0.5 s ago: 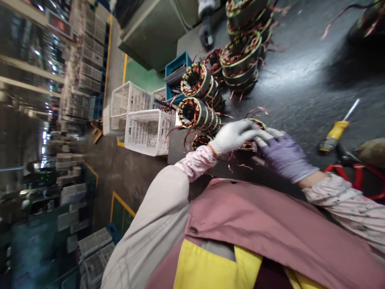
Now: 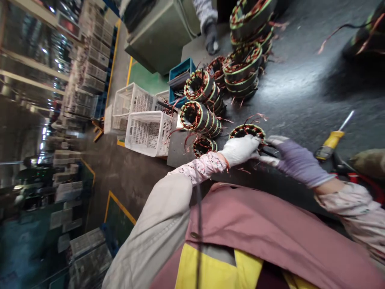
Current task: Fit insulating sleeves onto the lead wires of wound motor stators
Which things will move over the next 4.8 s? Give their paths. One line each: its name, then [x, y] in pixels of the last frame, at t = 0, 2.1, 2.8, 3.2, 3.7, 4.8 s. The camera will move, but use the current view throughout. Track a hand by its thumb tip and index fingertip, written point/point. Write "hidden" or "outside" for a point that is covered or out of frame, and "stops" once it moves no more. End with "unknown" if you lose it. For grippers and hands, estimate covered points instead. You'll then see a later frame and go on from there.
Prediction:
left hand: [258, 153]/[256, 143] [257, 157]/[256, 154] [209, 158]/[208, 155] [259, 140]/[274, 134] [269, 128]/[270, 131] [243, 148]/[246, 147]

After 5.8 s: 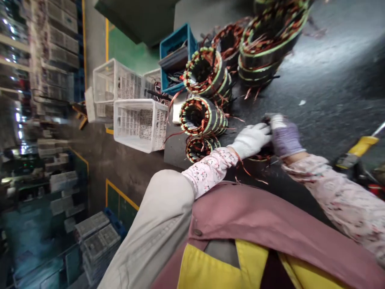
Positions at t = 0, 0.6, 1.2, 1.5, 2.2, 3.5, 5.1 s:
wound motor stator with copper leads: [262, 145] [252, 158] [193, 154] stops
wound motor stator with copper leads: hidden hidden [249, 153] [254, 147] [256, 153] [255, 153] [259, 153]
right hand: [277, 119]/[267, 121] [243, 171]/[244, 165] [217, 167]/[210, 161] [259, 155]/[262, 149] [259, 164]/[261, 154] [262, 147]/[256, 146] [285, 136]/[269, 133]

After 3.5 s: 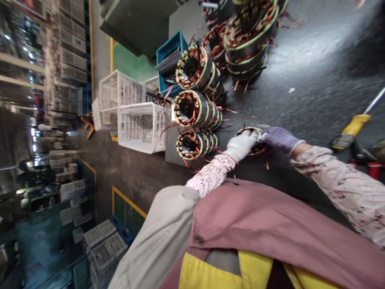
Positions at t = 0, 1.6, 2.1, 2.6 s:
wound motor stator with copper leads: [251, 141] [255, 141] [251, 143] [204, 145]
left hand: [253, 143]/[258, 133] [248, 139]/[247, 136] [244, 160]/[244, 159] [226, 165]/[226, 165]
right hand: [258, 136]/[253, 136] [280, 121]/[264, 121] [252, 155]/[251, 150] [213, 164]/[211, 155]

